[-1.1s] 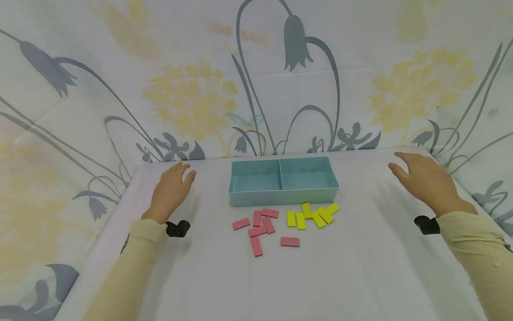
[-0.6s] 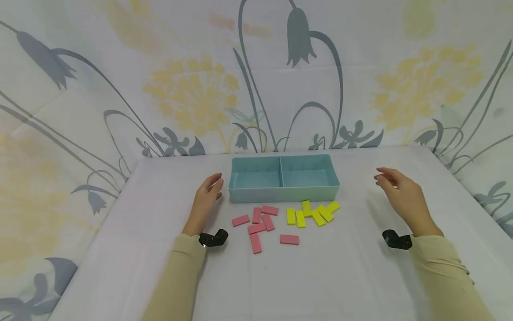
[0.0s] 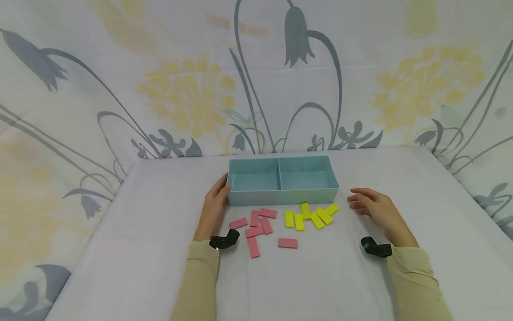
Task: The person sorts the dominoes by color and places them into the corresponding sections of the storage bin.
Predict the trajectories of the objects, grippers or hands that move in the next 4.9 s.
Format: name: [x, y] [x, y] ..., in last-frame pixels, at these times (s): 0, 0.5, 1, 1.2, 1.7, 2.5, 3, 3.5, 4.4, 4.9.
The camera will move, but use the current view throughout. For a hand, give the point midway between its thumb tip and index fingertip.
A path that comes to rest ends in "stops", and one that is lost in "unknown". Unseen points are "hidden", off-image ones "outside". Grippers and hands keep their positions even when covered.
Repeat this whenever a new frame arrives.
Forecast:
yellow domino: [331, 210] [331, 210] [330, 214] [331, 214] [332, 209] [335, 201] [334, 196] [329, 190] [319, 177] [307, 169]
right hand: [354, 191] [340, 206] [334, 214] [334, 215] [335, 207] [340, 194] [340, 188] [338, 185] [327, 176] [313, 167]

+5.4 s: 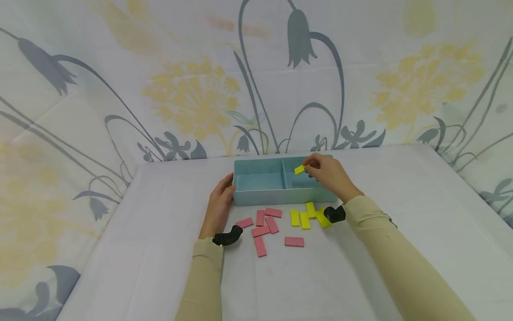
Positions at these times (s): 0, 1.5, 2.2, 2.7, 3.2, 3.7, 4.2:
right hand: [305, 168] [295, 172] [300, 170] [299, 170] [299, 169] [305, 176] [314, 182]

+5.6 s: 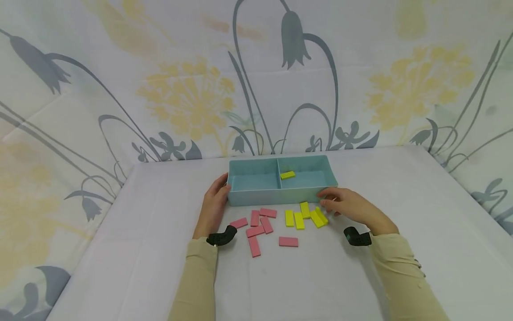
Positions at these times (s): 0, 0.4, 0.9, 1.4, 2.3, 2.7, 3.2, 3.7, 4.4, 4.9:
yellow domino: [322, 215] [322, 215] [321, 214] [322, 215] [322, 212] [321, 207] [319, 200] [316, 188] [328, 175] [326, 169]
right hand: [321, 200] [320, 207] [320, 215] [321, 216] [322, 212] [321, 207] [321, 200] [318, 187] [332, 171] [330, 166]

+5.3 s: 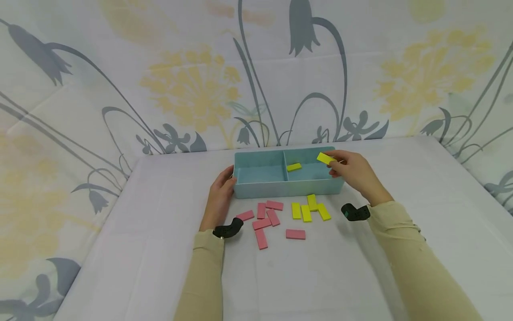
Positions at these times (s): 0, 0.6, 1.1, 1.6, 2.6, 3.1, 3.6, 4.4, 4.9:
yellow domino: [325, 159] [315, 163] [311, 166] stops
right hand: [328, 158] [319, 162] [318, 162] [317, 162] [312, 161] [311, 163] [315, 163] [324, 169] [328, 178]

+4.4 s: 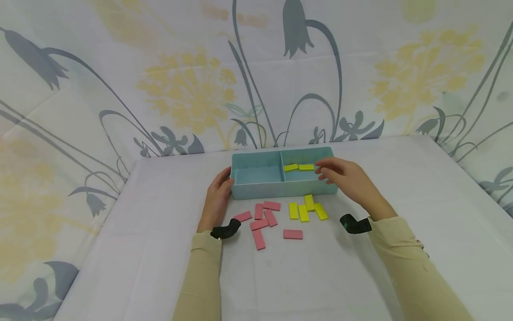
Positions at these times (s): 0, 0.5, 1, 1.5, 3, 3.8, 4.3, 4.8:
yellow domino: [321, 211] [321, 211] [321, 211] [321, 211] [321, 207] [320, 197] [322, 188] [327, 180]
right hand: [320, 168] [324, 177] [321, 190] [322, 202] [320, 208] [318, 203] [324, 197] [324, 187]

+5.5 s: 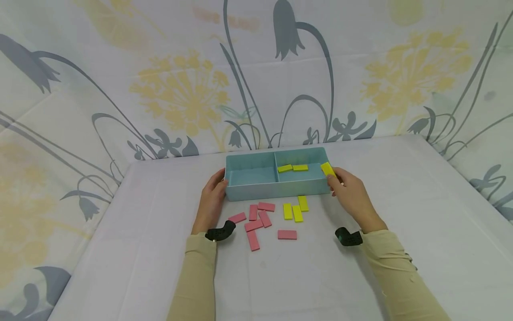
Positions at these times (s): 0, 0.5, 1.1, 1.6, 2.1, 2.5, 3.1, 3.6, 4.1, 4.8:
yellow domino: [328, 170] [328, 168] [322, 165] [317, 162] [308, 163] [299, 165] [294, 175] stops
right hand: [328, 173] [331, 169] [329, 164] [322, 160] [311, 161] [303, 164] [298, 171] [299, 170] [299, 169] [300, 163]

